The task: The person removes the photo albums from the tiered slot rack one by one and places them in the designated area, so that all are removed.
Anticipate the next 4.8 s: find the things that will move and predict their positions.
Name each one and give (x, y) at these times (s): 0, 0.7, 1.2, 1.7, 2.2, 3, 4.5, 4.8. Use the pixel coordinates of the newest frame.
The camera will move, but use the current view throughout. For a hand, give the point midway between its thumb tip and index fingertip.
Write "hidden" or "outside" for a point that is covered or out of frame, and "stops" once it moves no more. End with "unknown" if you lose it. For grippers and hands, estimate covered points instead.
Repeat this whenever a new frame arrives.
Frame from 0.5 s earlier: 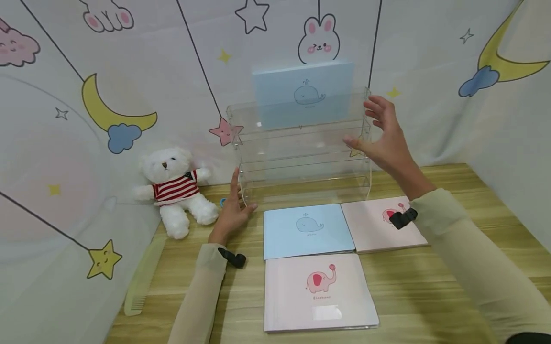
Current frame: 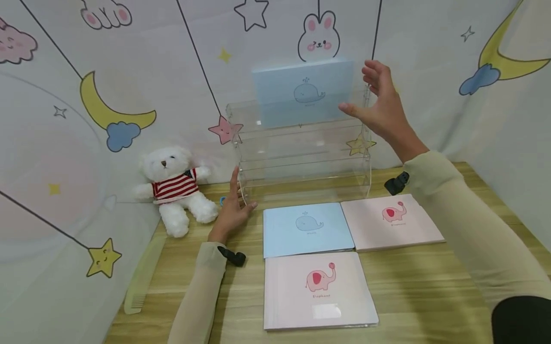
light blue whale photo album: (305, 94) (305, 94) (304, 94) (304, 96) (304, 95) (306, 88) (309, 73) (312, 68)
right hand: (348, 86) (333, 70) (326, 71) (323, 72) (324, 71) (328, 64) (335, 46) (338, 42)

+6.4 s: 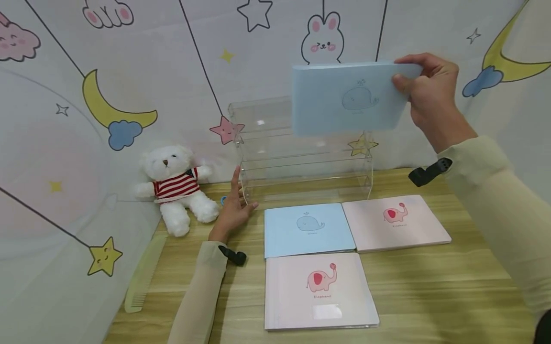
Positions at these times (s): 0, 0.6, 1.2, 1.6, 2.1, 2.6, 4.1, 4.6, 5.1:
light blue whale photo album: (353, 98) (367, 132) (378, 150) (386, 163) (392, 185) (407, 203) (427, 267) hidden hidden
right hand: (386, 68) (397, 102) (408, 122) (417, 135) (426, 154) (442, 170) (445, 225) unknown

